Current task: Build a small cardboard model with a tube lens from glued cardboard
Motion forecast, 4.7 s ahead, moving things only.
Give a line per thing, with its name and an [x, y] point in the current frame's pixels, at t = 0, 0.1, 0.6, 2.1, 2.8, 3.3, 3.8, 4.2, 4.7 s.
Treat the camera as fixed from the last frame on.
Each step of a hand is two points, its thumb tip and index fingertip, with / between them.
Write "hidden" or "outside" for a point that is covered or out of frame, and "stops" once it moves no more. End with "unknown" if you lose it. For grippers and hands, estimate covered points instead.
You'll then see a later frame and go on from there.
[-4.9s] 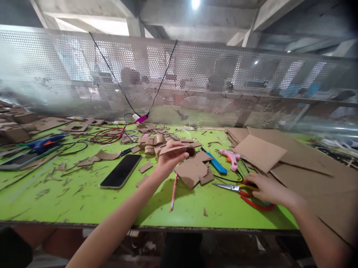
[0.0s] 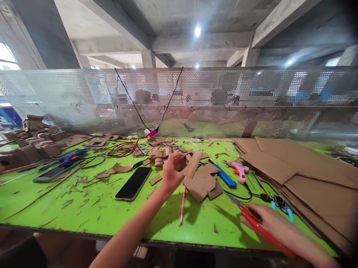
red and yellow handled scissors: [246, 212] [245, 206] [243, 197] stops
small cardboard strip: [194, 165] [190, 158] [188, 159] [204, 168] [202, 171] stops
left hand: [193, 166]/[184, 158] [193, 163]/[185, 157] [198, 166]/[192, 158] [204, 175]/[201, 166] [205, 180]/[203, 164] [205, 181]/[204, 165] [205, 182]/[205, 165] [205, 181]/[204, 165] [203, 173]/[203, 167]
right hand: [243, 217]/[244, 213] [246, 215]/[245, 208] [203, 164]/[205, 159] [209, 168]/[209, 169] [209, 172]/[206, 168] [208, 173]/[205, 173] stops

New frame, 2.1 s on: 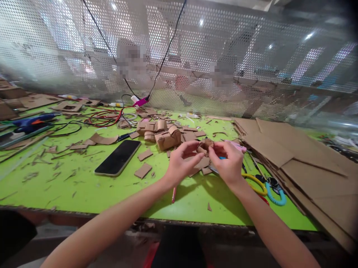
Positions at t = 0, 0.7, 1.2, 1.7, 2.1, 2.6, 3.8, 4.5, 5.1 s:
small cardboard strip: [205, 147] [204, 151] [205, 153] [206, 154] [205, 153] [205, 151] [202, 151] stops
left hand: [205, 156]/[201, 144] [206, 161]/[204, 142] [206, 162]/[207, 143] [206, 163]/[208, 145] [205, 163]/[208, 144] [204, 153]/[204, 146] [201, 152]/[201, 147] [205, 159]/[205, 145] [204, 155]/[203, 145]
right hand: [211, 148]/[211, 148] [211, 152]/[209, 147] [211, 154]/[208, 154] [211, 156]/[206, 155] [211, 155]/[205, 153] [210, 155]/[204, 153] [210, 156]/[206, 148] [207, 152]/[207, 151] [205, 156]/[202, 151]

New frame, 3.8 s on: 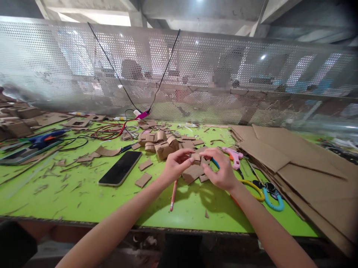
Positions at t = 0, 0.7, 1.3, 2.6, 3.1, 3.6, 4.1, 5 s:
small cardboard strip: [196, 158] [198, 158] [196, 157] [198, 155] [199, 159] [196, 164] [194, 162] [192, 164]
left hand: [196, 159]/[196, 154] [200, 166]/[199, 153] [198, 162]/[198, 153] [195, 162]/[195, 149] [194, 158]/[192, 156] [198, 163]/[191, 161] [198, 164]/[193, 158] [193, 162]/[191, 159]
right hand: [204, 163]/[199, 155] [201, 159]/[201, 158] [200, 162]/[197, 158] [203, 161]/[200, 154] [203, 166]/[196, 168] [198, 169]/[199, 175] [197, 165]/[198, 171] [191, 172]/[195, 177]

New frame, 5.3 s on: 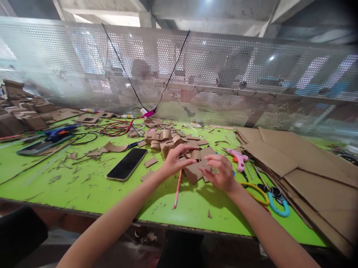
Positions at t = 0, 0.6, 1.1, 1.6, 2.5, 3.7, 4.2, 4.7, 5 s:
pink hot glue gun: [239, 157] [239, 157] [239, 157] [239, 157] [239, 146] [226, 160] stops
small cardboard strip: [195, 155] [201, 163] [200, 159] [197, 153] [193, 148] [197, 154] stops
left hand: [197, 162]/[197, 148] [197, 168]/[203, 157] [200, 167]/[199, 152] [198, 158]/[197, 153] [195, 155]/[195, 143] [195, 160]/[197, 146] stops
right hand: [202, 168]/[205, 163] [200, 169]/[200, 157] [202, 165]/[204, 156] [234, 149]/[234, 147] [238, 150]/[239, 151] [216, 168]/[215, 165] [216, 167]/[214, 166] [220, 168]/[228, 174] [221, 167]/[231, 174]

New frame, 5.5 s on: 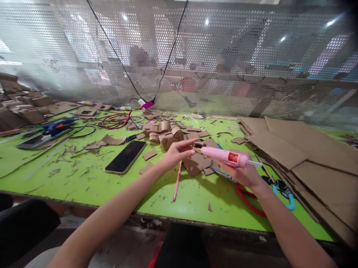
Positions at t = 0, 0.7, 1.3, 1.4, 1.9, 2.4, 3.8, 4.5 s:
pink hot glue gun: [226, 156] [228, 154] [231, 155] [229, 155] [229, 156] [229, 155] [233, 144] [237, 149]
small cardboard strip: [197, 147] [190, 145] [187, 147] [187, 147] [189, 149] [189, 148] [190, 149] [199, 153]
left hand: [196, 153]/[199, 139] [193, 150]/[194, 139] [197, 151]/[190, 144] [198, 152]/[190, 144] [198, 153]/[191, 145] [198, 153]/[192, 145] [198, 154]/[195, 144] [202, 162]/[207, 149]
right hand: [217, 161]/[217, 162] [219, 159]/[225, 163] [220, 158]/[226, 165] [219, 159]/[226, 166] [220, 160]/[226, 167] [221, 160]/[229, 168] [226, 148]/[231, 152] [231, 144]/[228, 147]

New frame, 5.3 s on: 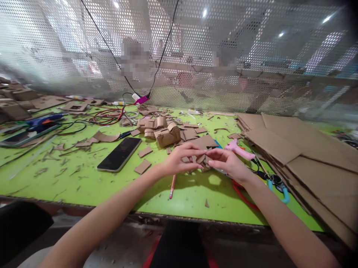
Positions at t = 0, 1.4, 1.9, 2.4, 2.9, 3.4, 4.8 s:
left hand: [201, 168]/[209, 153] [205, 165]/[209, 155] [206, 164]/[211, 153] [205, 158]/[205, 149] [206, 159]/[204, 150] [205, 152]/[207, 152] [210, 164]/[203, 160]
right hand: [207, 163]/[205, 156] [207, 161]/[210, 155] [206, 158]/[209, 154] [211, 149]/[210, 148] [208, 158]/[205, 153] [211, 159]/[208, 157] [209, 159]/[210, 156]

